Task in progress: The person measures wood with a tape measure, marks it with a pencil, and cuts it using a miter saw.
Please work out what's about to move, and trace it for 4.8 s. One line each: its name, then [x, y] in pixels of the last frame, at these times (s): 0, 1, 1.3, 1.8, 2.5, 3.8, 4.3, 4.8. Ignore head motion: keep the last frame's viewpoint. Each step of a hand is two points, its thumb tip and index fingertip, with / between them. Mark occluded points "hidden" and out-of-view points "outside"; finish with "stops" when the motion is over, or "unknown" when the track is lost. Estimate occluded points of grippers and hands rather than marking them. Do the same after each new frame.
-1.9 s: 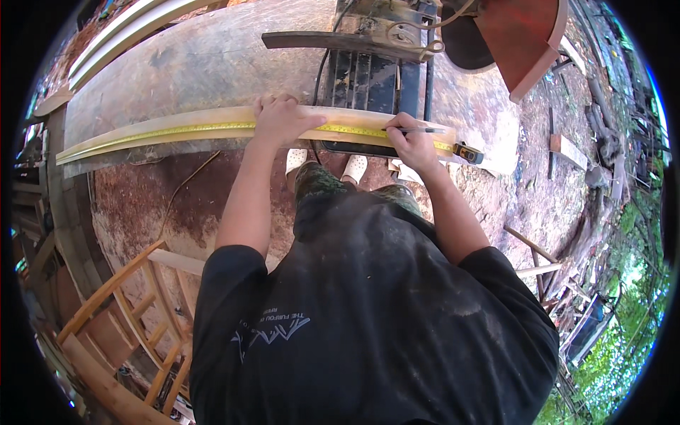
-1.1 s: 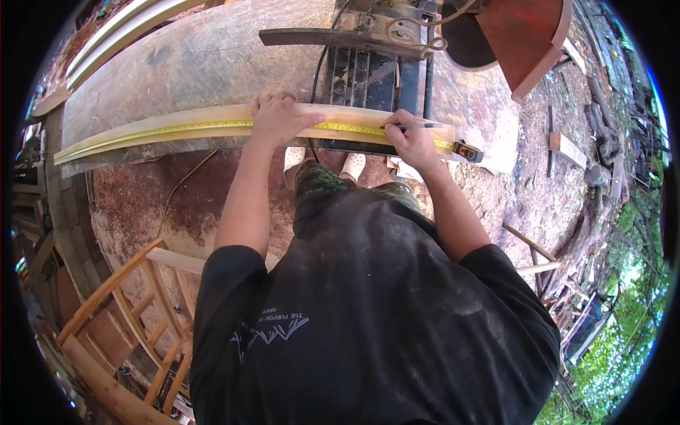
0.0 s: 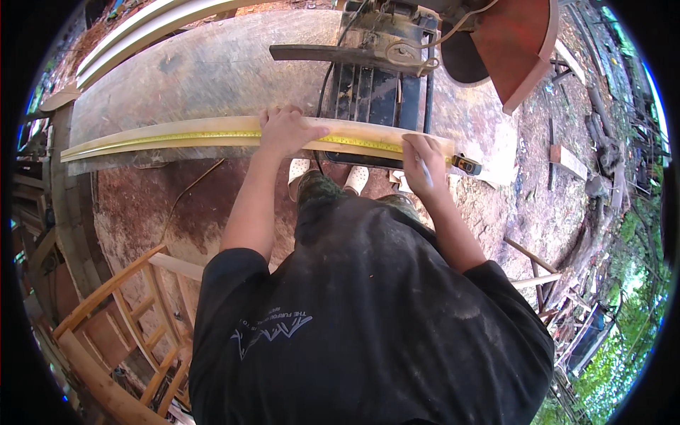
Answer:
long yellowish wooden plank: [255, 129] [255, 129] [255, 129] [255, 129] [255, 129] [246, 91] [250, 78] [248, 76]
yellow and black tape measure: [465, 165] [444, 188] [347, 166] [292, 150] [252, 101] [241, 45] stops
slim marking pen: [424, 170] [464, 196] [393, 186] [314, 155] [259, 119] [368, 100] [381, 95] [377, 95]
left hand: [324, 132]/[298, 115] [155, 140]/[163, 142] [88, 143]/[91, 136] [116, 117]/[120, 112] [268, 96]/[274, 100] [185, 101]/[171, 105] [195, 86]/[177, 91] [200, 85]/[185, 88]
right hand: [409, 145]/[407, 139] [443, 188]/[449, 183] [365, 175]/[370, 171] [297, 155]/[312, 150] [246, 115]/[267, 95] [351, 103]/[362, 118] [364, 93]/[377, 107] [363, 92]/[371, 108]

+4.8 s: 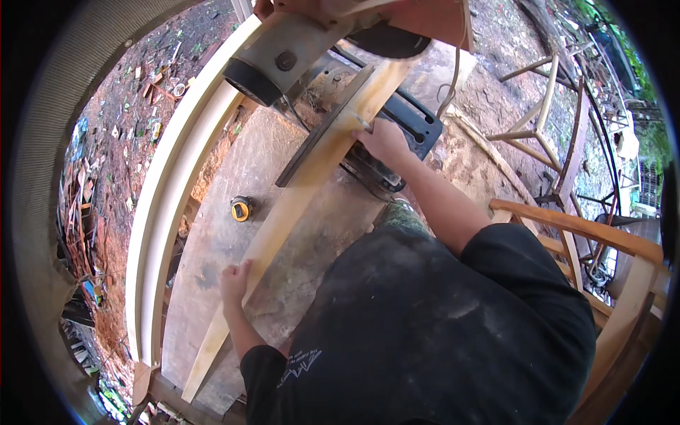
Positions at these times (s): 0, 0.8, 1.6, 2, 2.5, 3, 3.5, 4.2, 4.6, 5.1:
long yellowish wooden plank: [283, 217] [273, 220] [264, 223] stops
slim marking pen: [363, 122] hidden [413, 7] hidden hidden hidden hidden hidden hidden hidden
red and grey miter saw: [342, 23] [355, 21] [373, 69] [381, 70] [385, 76] stops
left hand: [249, 261]/[241, 275] [317, 193]/[295, 186] [316, 192]/[289, 183] [318, 191]/[291, 185] [320, 191]/[286, 185] stops
right hand: [357, 132]/[370, 133] outside [399, 47]/[409, 41] [402, 51]/[414, 42] [407, 60]/[414, 53] stops

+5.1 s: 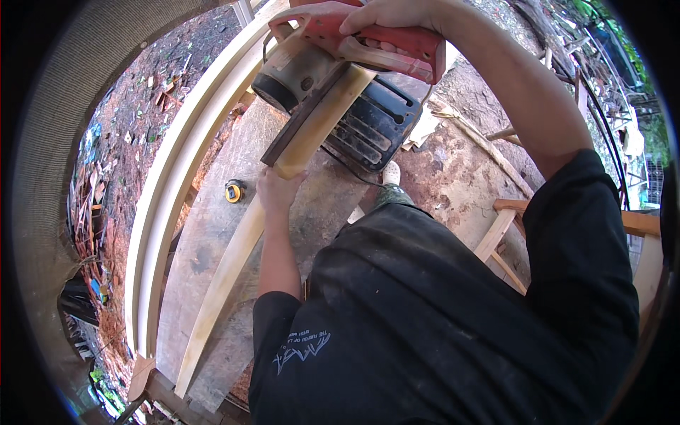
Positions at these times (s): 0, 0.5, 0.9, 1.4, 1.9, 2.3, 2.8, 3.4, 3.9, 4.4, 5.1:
long yellowish wooden plank: [255, 216] [260, 220] [258, 223] [257, 221] [255, 223] [253, 221] [256, 220] [259, 218] [254, 219] [263, 224] [255, 242]
slim marking pen: hidden hidden hidden hidden hidden hidden hidden [382, 20] outside [487, 7] [417, 73]
red and grey miter saw: [338, 48] [334, 47] [330, 48] [330, 49] [330, 50] [334, 51] [334, 53] [341, 53] [323, 25] [298, 3] [298, 3]
short wooden offcut: hidden hidden hidden hidden hidden hidden hidden hidden [380, 60] [380, 60] [410, 73]
left hand: [303, 174]/[274, 170] [303, 175]/[274, 167] [302, 175]/[280, 174] [302, 174]/[281, 175] [300, 174]/[278, 168] [301, 174]/[279, 169] [302, 175]/[279, 169] [303, 173]/[274, 169] [304, 179]/[276, 172] [325, 202]/[294, 199] [410, 285]/[403, 290]
right hand: [347, 31]/[365, 30] [348, 26]/[367, 27] [345, 22]/[362, 34] [346, 25]/[362, 34] [348, 29]/[369, 29] [350, 30]/[370, 29] [354, 35]/[369, 48] [366, 53]/[379, 59] outside [474, 4]/[467, 5] [416, 74]/[413, 78]

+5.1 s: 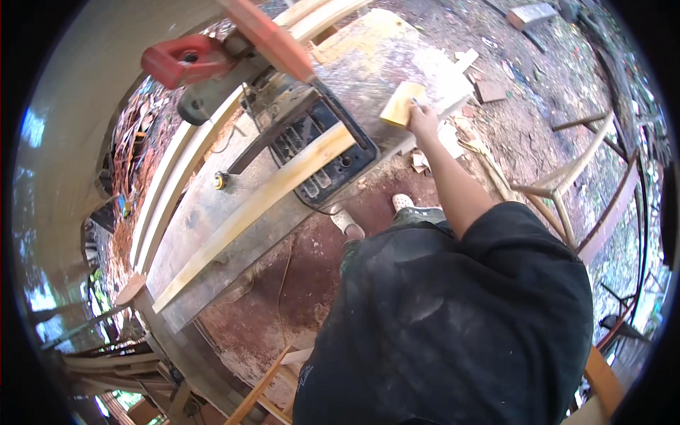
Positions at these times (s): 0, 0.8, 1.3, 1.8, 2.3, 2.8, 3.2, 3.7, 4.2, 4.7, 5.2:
long yellowish wooden plank: [255, 205] [255, 205] [252, 222] [230, 256] [174, 331] [226, 417] outside outside outside hidden outside
slim marking pen: [416, 104] hidden hidden hidden hidden hidden hidden hidden hidden hidden [140, 302]
left hand: [345, 301]/[340, 302] [250, 234]/[258, 230] [257, 238]/[255, 233] [227, 285]/[223, 275] [201, 346]/[199, 341] [248, 381]/[238, 377] outside outside unknown
right hand: [414, 105]/[412, 109] [442, 186]/[446, 192] [313, 202]/[314, 194] [321, 217]/[333, 211] [294, 241]/[303, 235] [289, 255]/[294, 251] [253, 266]/[252, 267] [112, 302]/[114, 313] [82, 396]/[88, 404] unknown

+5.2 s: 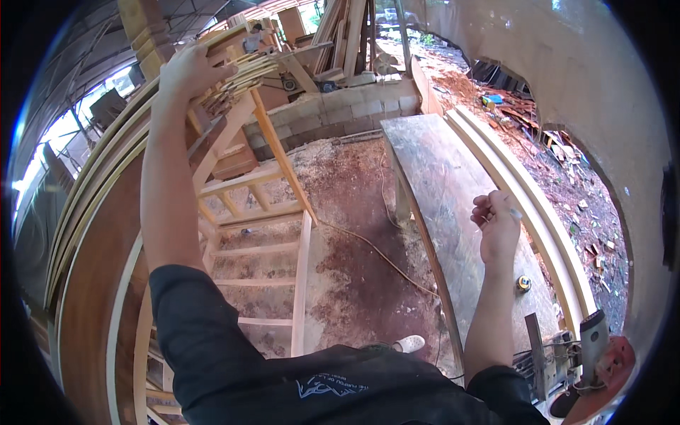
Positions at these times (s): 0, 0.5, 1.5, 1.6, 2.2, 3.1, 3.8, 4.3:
long yellowish wooden plank: [149, 93] [163, 77] hidden hidden hidden hidden hidden hidden
slim marking pen: [510, 210] [453, 268] [509, 305] stops
long pale wooden plank: [531, 212] [531, 212] [531, 212] [531, 212] [531, 212] [577, 219] [593, 212] [592, 212]
left hand: [228, 65]/[204, 54] [227, 52]/[202, 41] [172, 78]/[162, 56] [170, 80]/[164, 55] [165, 75]/[153, 74] [534, 250]/[537, 245] [542, 216]/[539, 214] [542, 206]/[531, 202]
right hand: [496, 192]/[489, 196] [444, 264]/[440, 265] [510, 300]/[527, 300] [510, 301]/[527, 301] [504, 303]/[521, 303] stops

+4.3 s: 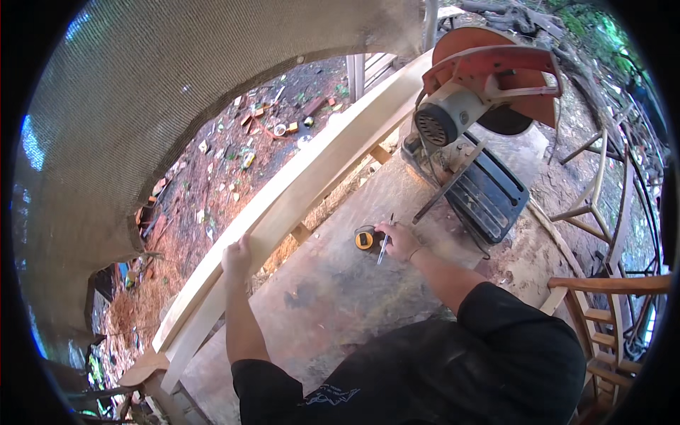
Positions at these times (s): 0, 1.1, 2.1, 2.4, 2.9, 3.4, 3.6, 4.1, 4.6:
slim marking pen: [385, 242] hidden hidden hidden hidden hidden hidden [449, 284] hidden
long pale wooden plank: [297, 193] [432, 288] [389, 298] [374, 287] [361, 291] [359, 286] [358, 286] [357, 275] [365, 274]
left hand: [245, 238]/[243, 254] [309, 378]/[298, 387] [314, 373]/[305, 367] [284, 371]/[280, 367] [275, 357]/[271, 352] [276, 353]/[273, 350] [283, 354]/[276, 350] [361, 308]/[337, 298] [430, 237]/[405, 229]
right hand: [385, 242]/[378, 230] [475, 273]/[453, 268] [447, 245]/[444, 246] [417, 250]/[411, 256] [416, 237]/[413, 244] [416, 235]/[413, 244] [417, 234]/[414, 244] [446, 295]/[436, 277] [473, 62]/[470, 52]

